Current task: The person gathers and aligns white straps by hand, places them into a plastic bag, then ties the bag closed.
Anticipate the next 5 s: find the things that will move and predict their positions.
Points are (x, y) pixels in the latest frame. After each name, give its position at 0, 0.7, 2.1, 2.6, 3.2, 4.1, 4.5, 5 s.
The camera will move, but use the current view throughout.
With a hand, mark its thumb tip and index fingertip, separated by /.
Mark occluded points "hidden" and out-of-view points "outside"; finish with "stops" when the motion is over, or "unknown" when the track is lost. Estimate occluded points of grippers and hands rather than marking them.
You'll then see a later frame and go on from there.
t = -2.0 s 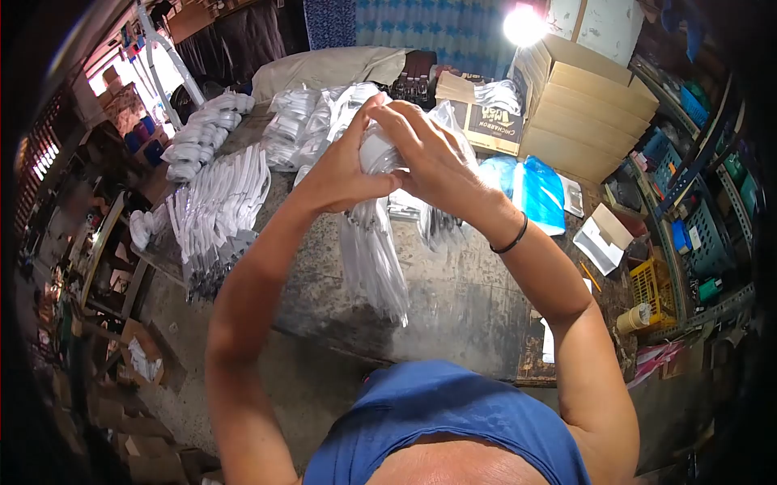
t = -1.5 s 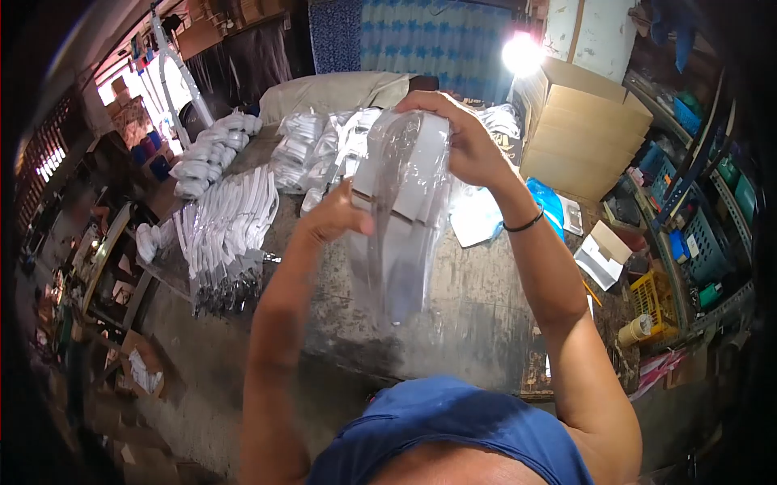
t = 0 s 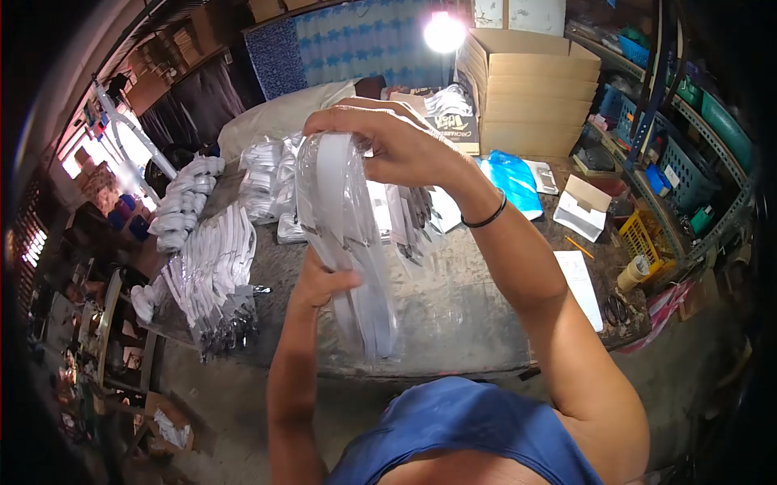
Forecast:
bundle of white straps: (344, 236) (322, 256) (303, 249) (311, 241) (315, 235) (306, 229) (300, 233) (296, 228)
left hand: (361, 280)/(356, 231) (361, 287)/(347, 229) (348, 284)/(361, 222) (365, 272)/(361, 237) (338, 242)/(334, 225) (331, 238)/(318, 218) (330, 245)/(313, 220) (316, 232)/(305, 211)
right hand: (342, 163)/(313, 130) (284, 208)/(239, 188) (254, 190)/(205, 188) (267, 161)/(215, 163) (326, 212)/(322, 190) (340, 184)/(322, 179) (317, 211)/(315, 187) (310, 240)/(316, 189)

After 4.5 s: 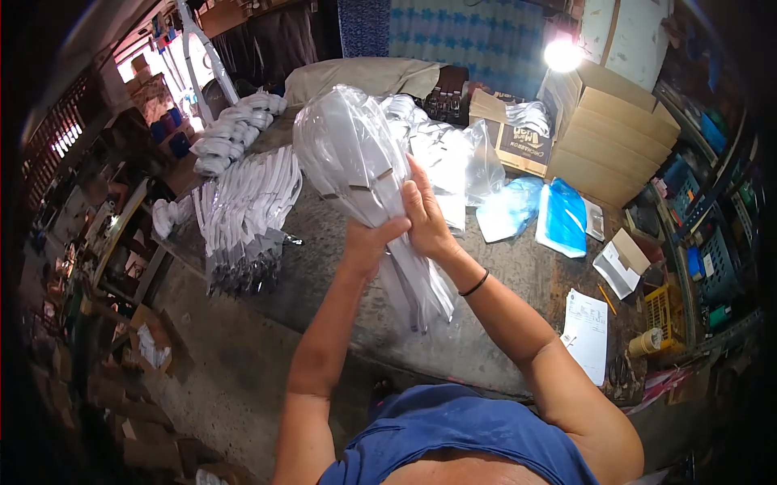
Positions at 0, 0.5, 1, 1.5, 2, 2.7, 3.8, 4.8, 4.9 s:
bundle of white straps: (376, 200) (376, 193) (372, 195) (369, 192) (381, 175) (413, 174) (470, 241) (496, 257) (500, 258)
left hand: (406, 222)/(392, 190) (396, 205)/(387, 179) (397, 219)/(389, 187) (398, 208)/(389, 176) (405, 186)/(388, 155) (456, 202)/(453, 185) (465, 306)/(464, 271) (503, 307)/(496, 282) (507, 306)/(502, 279)
right hand: (405, 184)/(405, 157) (396, 212)/(410, 161) (403, 230)/(396, 179) (403, 248)/(408, 176) (398, 231)/(426, 163) (501, 268)/(447, 288) (526, 273)/(482, 251) (526, 274)/(494, 256) (531, 274)/(498, 256)

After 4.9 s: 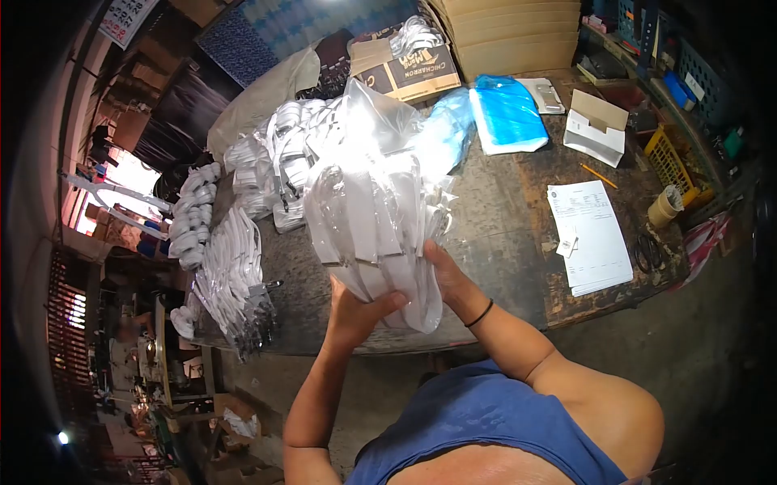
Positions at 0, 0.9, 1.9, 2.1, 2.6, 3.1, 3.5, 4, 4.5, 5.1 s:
bundle of white straps: (376, 242) (418, 236) (399, 222) (389, 214) (367, 210) (375, 194) (443, 188) (489, 188) (505, 180) (508, 169)
left hand: (400, 295)/(390, 262) (446, 266)/(403, 229) (401, 244)/(394, 217) (392, 241)/(389, 220) (365, 239)/(377, 215) (391, 221)/(378, 184) (457, 215)/(416, 165) (493, 198)/(463, 168) (510, 189)/(477, 159) (513, 180)/(476, 160)
right hand: (425, 238)/(388, 233) (453, 234)/(421, 238) (444, 187)/(412, 202) (410, 182)/(414, 179) (376, 180)/(394, 172) (365, 199)/(401, 161) (454, 197)/(441, 188) (497, 196)/(479, 189) (511, 190)/(494, 187) (513, 179)/(495, 180)

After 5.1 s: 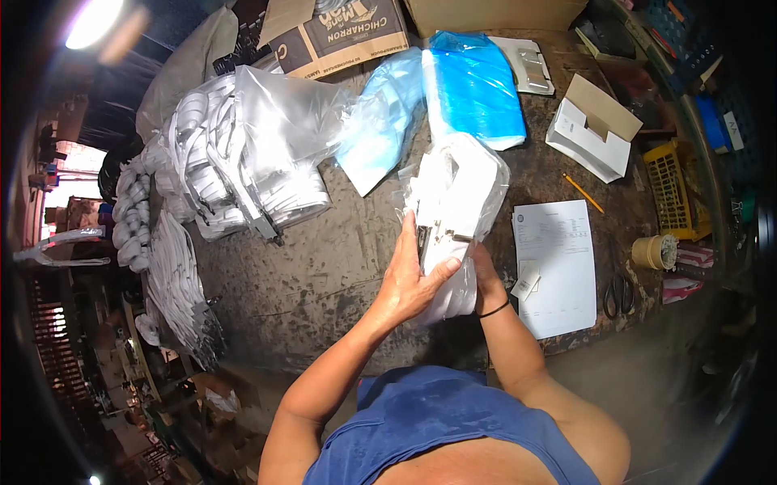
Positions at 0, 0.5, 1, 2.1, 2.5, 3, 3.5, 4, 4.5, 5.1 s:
bundle of white straps: (455, 224) hidden hidden hidden hidden (361, 381) (342, 379) (335, 343) (331, 323) (301, 316)
clear plastic bag: (291, 120) (291, 120) (296, 118) (270, 266) (307, 301) (282, 326) (279, 340) (317, 320) (329, 326) (315, 335)
left hand: (457, 263)/(408, 210) (415, 201)/(381, 172) (357, 106)/(354, 104) (353, 284)/(339, 248) (356, 355)/(336, 332) (295, 331)/(303, 334) (332, 381)/(335, 365) (324, 392)/(324, 391) (367, 417)/(366, 413) (364, 429)/(362, 426)

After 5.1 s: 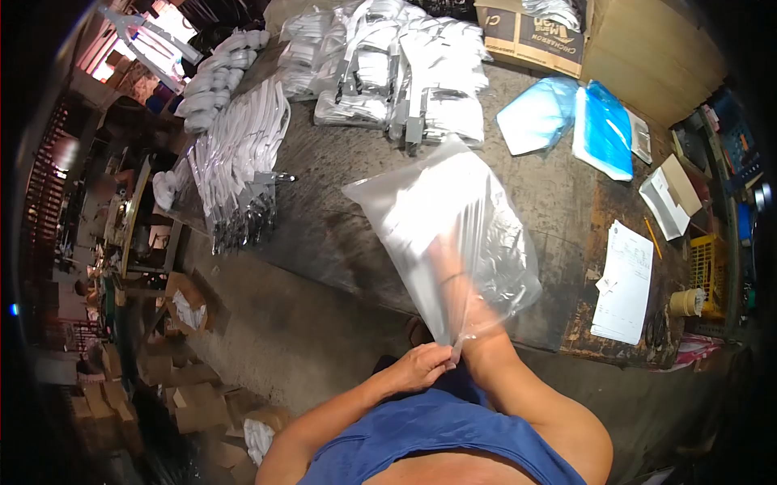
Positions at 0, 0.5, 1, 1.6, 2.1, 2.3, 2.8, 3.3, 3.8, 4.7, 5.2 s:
bundle of white straps: (425, 218) (399, 217) (396, 206) (371, 228) (382, 248) (386, 255) (377, 234) (360, 249) (420, 265) (401, 321) (361, 415)
clear plastic bag: (447, 236) (421, 240) (392, 230) (366, 190) (366, 215) (356, 229) (360, 172) (360, 196) (422, 233) (479, 252) (489, 447)
left hand: (451, 366)/(452, 363) (409, 358)/(408, 352) (315, 290)/(322, 291) (261, 143)/(274, 149) (243, 165)/(263, 140) (382, 274)/(319, 191) (371, 161)/(380, 139) (344, 269)/(317, 203) (408, 287)/(381, 254) (445, 311)/(458, 264) (377, 446)/(454, 343)
right hand: (435, 206)/(426, 197) (402, 185)/(398, 182) (391, 197)/(409, 205) (449, 196)/(450, 181) (365, 128)/(370, 120) (344, 157)/(349, 144) (420, 233)/(430, 104) (368, 208)/(358, 196) (444, 228)/(437, 222) (454, 315)/(446, 280) (447, 448)/(389, 441)

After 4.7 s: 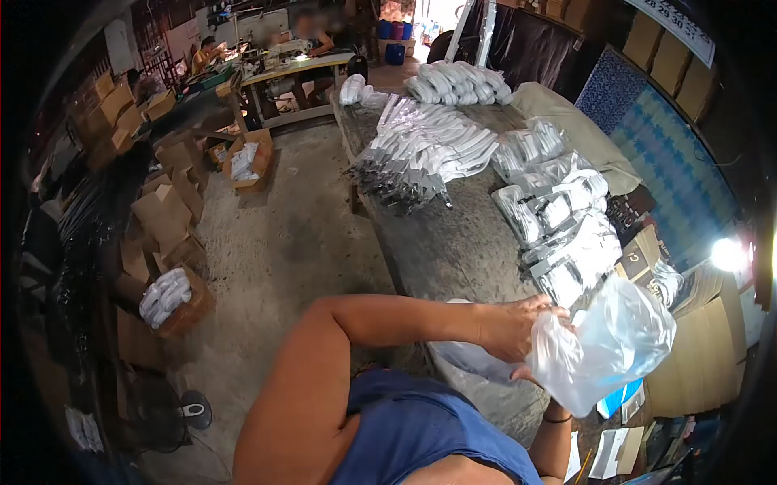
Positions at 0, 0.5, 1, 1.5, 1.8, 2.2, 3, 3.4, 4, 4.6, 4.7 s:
bundle of white straps: (486, 352) (479, 372) (484, 371) (498, 359) (519, 334) (556, 288) (465, 349) (419, 373) (417, 369) (426, 309) (428, 296)
clear plastic bag: (565, 352) (543, 431) (534, 432) (512, 346) (489, 273) (545, 187) (496, 422) (475, 426) (487, 394) (371, 354) (357, 323)
left hand: (533, 363)/(563, 345) (524, 384)/(567, 366) (464, 344)/(475, 353) (481, 370)/(491, 340) (529, 306)/(536, 291) (595, 237)/(597, 246) (504, 377)/(544, 364) (483, 415)/(532, 398) (399, 391)/(432, 344) (395, 338)/(405, 298) (388, 302)/(393, 267)
right hand: (510, 375)/(517, 356) (505, 428)/(486, 399) (506, 438)/(488, 404) (503, 354)/(507, 324) (536, 279)/(540, 264) (609, 277)/(642, 219) (487, 355)/(484, 331) (472, 400)/(461, 386) (459, 371)/(454, 363) (420, 335)/(418, 326) (418, 315)/(420, 301)

